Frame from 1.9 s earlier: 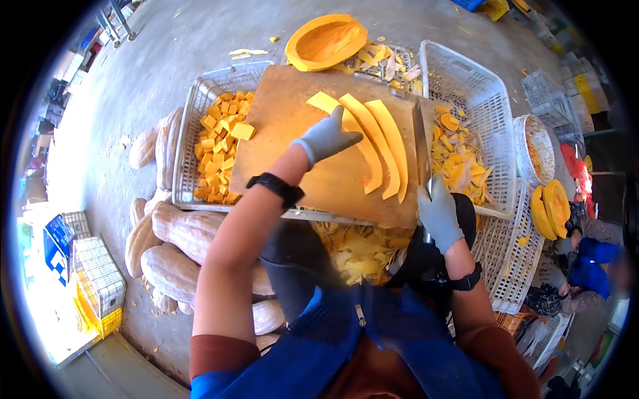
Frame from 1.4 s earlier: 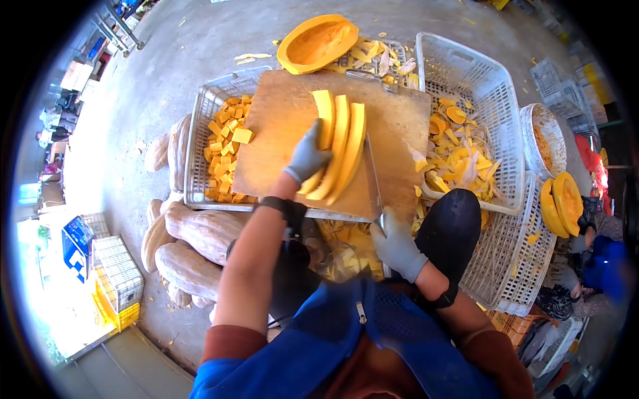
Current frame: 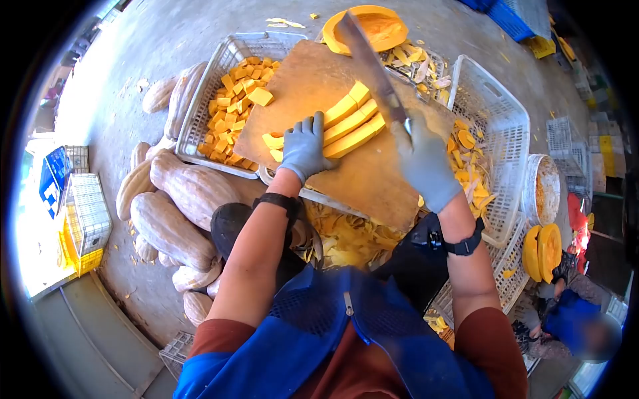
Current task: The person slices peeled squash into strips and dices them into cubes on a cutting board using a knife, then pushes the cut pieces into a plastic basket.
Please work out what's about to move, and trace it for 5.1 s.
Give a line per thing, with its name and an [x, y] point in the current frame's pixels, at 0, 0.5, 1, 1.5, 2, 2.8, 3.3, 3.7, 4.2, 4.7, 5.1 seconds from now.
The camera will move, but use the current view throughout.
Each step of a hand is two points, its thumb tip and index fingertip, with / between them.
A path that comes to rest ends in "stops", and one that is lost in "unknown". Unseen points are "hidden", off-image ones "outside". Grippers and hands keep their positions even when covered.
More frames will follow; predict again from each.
steel kitchen knife: [373, 70] [347, 98] [315, 105] [301, 115] [301, 140] [367, 113] [353, 106] [387, 89] [374, 93] [398, 89] [400, 112]
bunch of three squash strips: [327, 130] [325, 131] [315, 137] [316, 134] [322, 127] [328, 128] [329, 123] [331, 124] [332, 128] [337, 127] [328, 129]
left hand: [334, 161]/[318, 113] [334, 162]/[314, 113] [307, 170]/[291, 132] [311, 159]/[283, 121] [297, 154]/[264, 129] [350, 127]/[341, 113] [355, 124]/[348, 112] [354, 123]/[347, 111] [363, 98]/[359, 88] [335, 132]/[318, 107] [336, 168]/[294, 135]
right hand: [395, 124]/[404, 122] [369, 146]/[379, 145] [335, 160]/[348, 153] [320, 164]/[332, 158] [317, 181]/[324, 175] [390, 147]/[396, 144] [366, 145]/[374, 143] [405, 124]/[413, 120] [391, 124]/[399, 124] [407, 132]/[410, 133] [396, 139]/[400, 141]

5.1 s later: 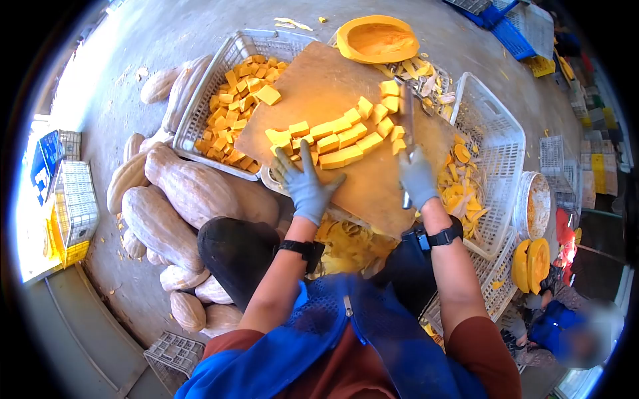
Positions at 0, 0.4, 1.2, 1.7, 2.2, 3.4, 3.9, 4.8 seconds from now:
steel kitchen knife: [407, 125] [338, 83] [274, 79] [387, 114] [412, 143] [419, 150] [418, 149] [394, 108]
bunch of three squash strips: [337, 137] [293, 94] hidden hidden hidden hidden hidden hidden
peeled squash half: [377, 40] [377, 40] [377, 40] [377, 40] [380, 39] [345, 144] [358, 149] [358, 150]
left hand: [342, 176]/[303, 140] [303, 125]/[271, 96] [230, 95]/[249, 78] [200, 102]/[224, 85] [373, 65]/[377, 53] [311, 155]/[322, 149] [343, 147]/[329, 132] [375, 130]/[349, 104]
right hand: [401, 151]/[405, 153] [327, 113]/[332, 117] [312, 105]/[305, 113] [385, 160]/[386, 145] [400, 187]/[414, 165] [406, 194]/[420, 177] [408, 195]/[417, 180] [399, 140]/[402, 141]

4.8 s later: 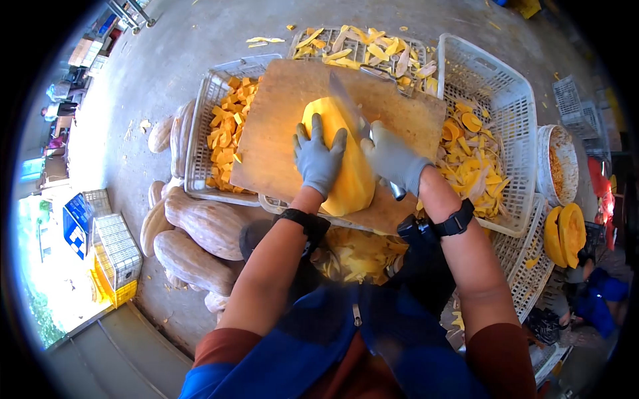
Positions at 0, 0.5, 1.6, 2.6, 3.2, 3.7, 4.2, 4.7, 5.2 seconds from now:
steel kitchen knife: [349, 108] [341, 99] [322, 93] [326, 96] [331, 99] [361, 148] [381, 171] [329, 118] [309, 116]
left hand: [345, 133]/[314, 115] [343, 131]/[310, 116] [337, 129]/[306, 115] [340, 130]/[319, 111] [338, 127]/[326, 111] [337, 124]/[326, 109] [338, 129]/[320, 112] [318, 130]/[307, 116] [318, 131]/[304, 118]
right hand: [362, 141]/[371, 139] [364, 123]/[369, 126] [340, 116]/[348, 119] [344, 118]/[351, 120] [350, 127]/[355, 127] [374, 189]/[383, 184] [398, 213]/[406, 205] [352, 159]/[364, 151] [325, 144]/[341, 137]

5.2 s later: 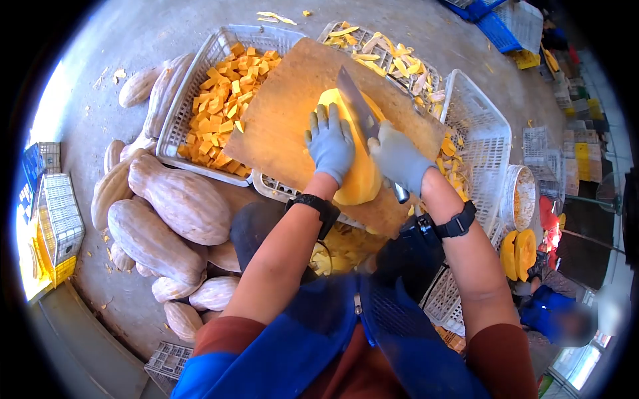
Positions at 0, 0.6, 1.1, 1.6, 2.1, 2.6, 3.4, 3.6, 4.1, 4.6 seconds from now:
steel kitchen knife: [358, 107] [352, 99] [349, 101] [373, 145] [371, 195] [364, 180] [355, 109] [342, 96] [349, 110] [321, 105]
peeled squash half: [349, 147] [349, 145] [347, 148] [349, 150] [349, 149] [333, 148] [323, 142] [322, 144] [325, 137] [324, 136]
left hand: [346, 123]/[333, 106] [344, 122]/[331, 106] [346, 124]/[334, 107] [348, 125]/[338, 107] [346, 124]/[337, 106] [353, 166]/[311, 136] [346, 188]/[316, 148] [344, 188]/[311, 151] [352, 178]/[317, 151] [330, 173]/[311, 155]
right hand: [371, 139]/[380, 136] [362, 137]/[365, 136] [357, 132]/[364, 133] [387, 179]/[390, 178] [371, 222]/[379, 214] [363, 197]/[369, 192] [358, 146]/[364, 148] [350, 129]/[359, 126] [361, 150]/[366, 151] [344, 142]/[352, 136]

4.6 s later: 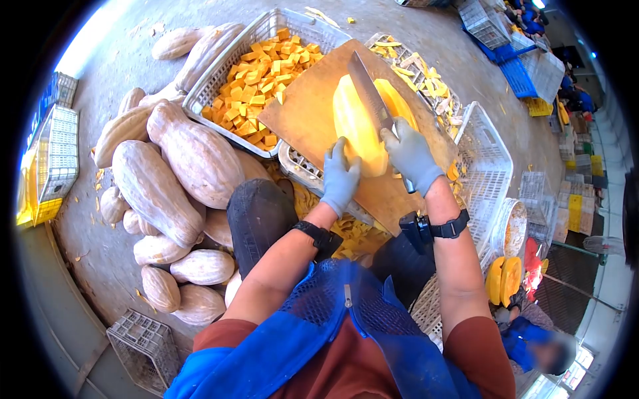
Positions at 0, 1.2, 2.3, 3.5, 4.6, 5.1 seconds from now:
steel kitchen knife: [370, 95] [367, 87] [389, 128] [354, 85] [369, 137] [401, 166]
peeled squash half: [359, 126] [341, 122] [352, 129] [349, 128] [351, 129] [357, 130]
left hand: [358, 160]/[343, 140] [335, 154]/[343, 117] [370, 125]/[323, 98] [349, 106]/[323, 97] [350, 107]/[321, 100] [366, 124]/[329, 104]
right hand: [384, 131]/[389, 129] [376, 119]/[384, 118] [392, 162]/[400, 153] [365, 113]/[368, 118] [378, 168]/[382, 167] [396, 200]/[401, 196]

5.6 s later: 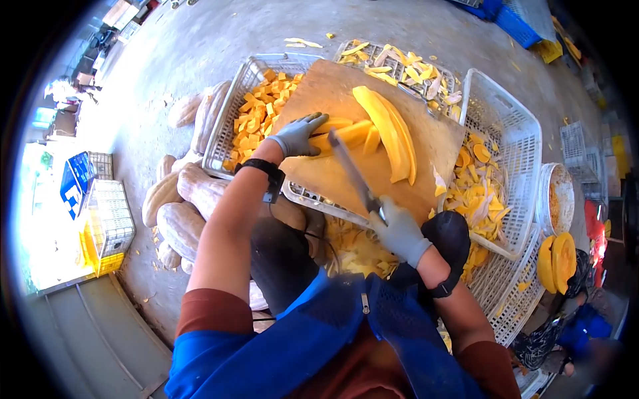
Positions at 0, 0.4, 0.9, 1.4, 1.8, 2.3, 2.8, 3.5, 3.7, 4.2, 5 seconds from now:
steel kitchen knife: [352, 172] [367, 139] [358, 106] [332, 92] [310, 98] [303, 130] [285, 137] [378, 150] [359, 140] [338, 96] [381, 176]
peeled squash half: [329, 133] [319, 137] [315, 138] [308, 140] [304, 141] [300, 143] [295, 146] [303, 140] [304, 141] [261, 100] hidden
pair of long squash strips: [391, 132] [391, 132] [391, 132] [391, 132] [391, 132] [391, 132] [391, 132] [391, 132] [391, 132] [391, 132] [350, 139]
left hand: [317, 152]/[325, 114] [293, 158]/[290, 117] [305, 163]/[287, 123] [308, 163]/[287, 126] [312, 160]/[288, 127] [298, 162]/[273, 135] [289, 165]/[268, 146] [293, 169]/[271, 139] [295, 174]/[278, 132] [286, 112]/[261, 95] [363, 129]/[352, 103]
right hand: [373, 213]/[379, 206] [368, 179]/[376, 172] [371, 145]/[377, 142] [341, 142]/[351, 140] [325, 141]/[337, 138] [319, 159]/[329, 155] [307, 160]/[316, 157] [374, 197]/[387, 178] [353, 181]/[365, 165] [343, 129]/[347, 117] [383, 217]/[390, 206]

